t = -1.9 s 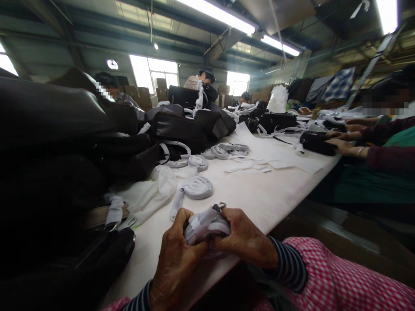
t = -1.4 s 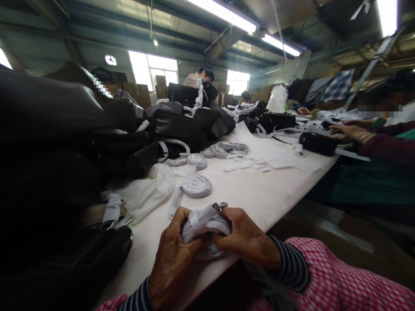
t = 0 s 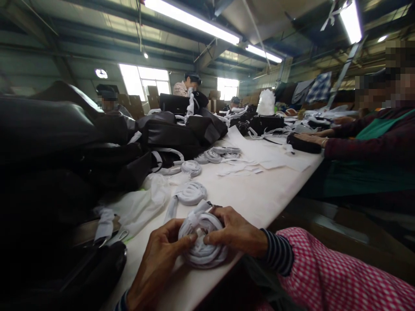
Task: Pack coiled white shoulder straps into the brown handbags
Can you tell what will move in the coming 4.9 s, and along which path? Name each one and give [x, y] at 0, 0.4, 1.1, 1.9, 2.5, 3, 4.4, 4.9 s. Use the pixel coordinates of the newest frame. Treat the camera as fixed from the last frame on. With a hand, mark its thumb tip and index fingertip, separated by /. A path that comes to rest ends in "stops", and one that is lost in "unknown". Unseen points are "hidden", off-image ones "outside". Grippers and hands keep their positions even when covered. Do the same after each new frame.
coiled white strap with metal clasps: [203, 238] [203, 242] [203, 237] [202, 236] [195, 231] [219, 205] stops
dark brown handbag with wrapped handles: [75, 281] [75, 281] [75, 281] [75, 281] [75, 281] [75, 281] [126, 84] [150, 64]
left hand: [199, 233]/[197, 224] [198, 233]/[197, 222] [196, 229]/[197, 227] [196, 260]/[195, 228] [184, 252]/[192, 240] unknown
right hand: [206, 243]/[204, 232] [205, 249]/[199, 238] [203, 243]/[199, 230] [212, 250]/[202, 219] [193, 259]/[180, 232] [206, 220]/[199, 203] unknown

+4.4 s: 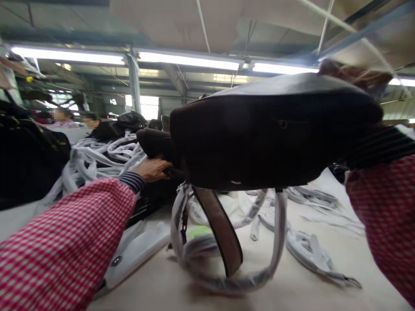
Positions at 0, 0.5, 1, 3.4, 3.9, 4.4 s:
dark brown handbag with wrapped handles: [269, 134] [289, 125] [313, 114] [228, 191] [241, 237] [242, 246]
left hand: [171, 171]/[172, 167] [200, 241]/[210, 221] [228, 236]/[237, 219] [252, 144]/[239, 145] [239, 190]/[241, 187] [265, 242]/[277, 251]

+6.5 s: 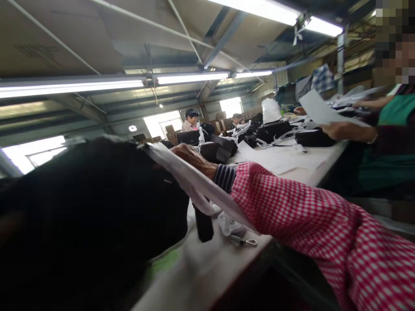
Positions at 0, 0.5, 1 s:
dark brown handbag with wrapped handles: [104, 220] [145, 234] [171, 243]

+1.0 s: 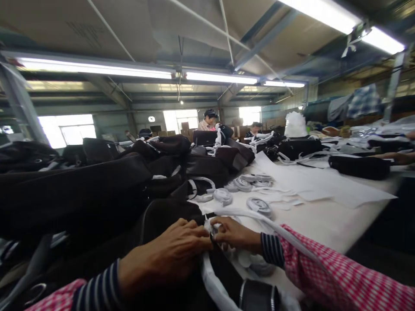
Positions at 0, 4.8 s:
dark brown handbag with wrapped handles: [172, 259] [201, 255]
left hand: [191, 258]/[218, 255] [245, 269]/[254, 263]
right hand: [213, 236]/[209, 231] [278, 235]/[274, 235]

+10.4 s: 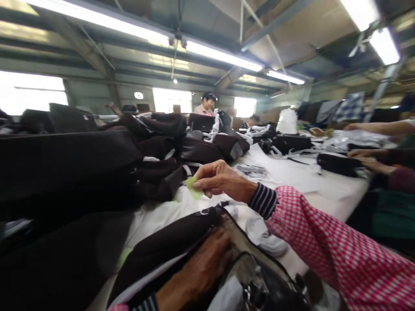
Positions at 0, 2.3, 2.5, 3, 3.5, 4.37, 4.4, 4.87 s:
dark brown handbag with wrapped handles: [201, 263] [196, 259] [196, 258] [179, 263] [172, 271] [187, 250] [188, 249] [195, 238]
right hand: [194, 189]/[196, 189] [225, 235]/[225, 237] [217, 233]/[219, 236] [219, 243]/[220, 246] [234, 264]/[226, 271] [218, 224]/[212, 222] stops

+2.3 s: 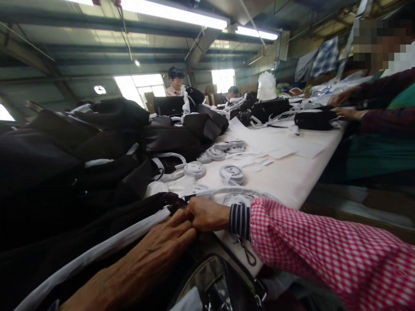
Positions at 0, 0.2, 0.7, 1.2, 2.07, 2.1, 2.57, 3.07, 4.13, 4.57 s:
coiled white strap with metal clasps: [239, 202] [239, 202] [239, 202] [239, 202] [239, 202] [239, 202] [239, 202] [239, 202] [220, 200] [220, 201]
dark brown handbag with wrapped handles: [159, 263] [156, 265] [139, 274] [126, 290] [152, 255] [153, 253] [163, 238] [171, 243] [169, 234] [165, 231]
right hand: [196, 226]/[194, 228] [188, 225]/[189, 228] [189, 236]/[190, 239] [201, 257]/[193, 267] [187, 216]/[179, 216] [187, 217]/[179, 217] [188, 219]/[177, 216] [238, 186]/[237, 188] [227, 216]/[220, 209] [201, 173]/[199, 175]

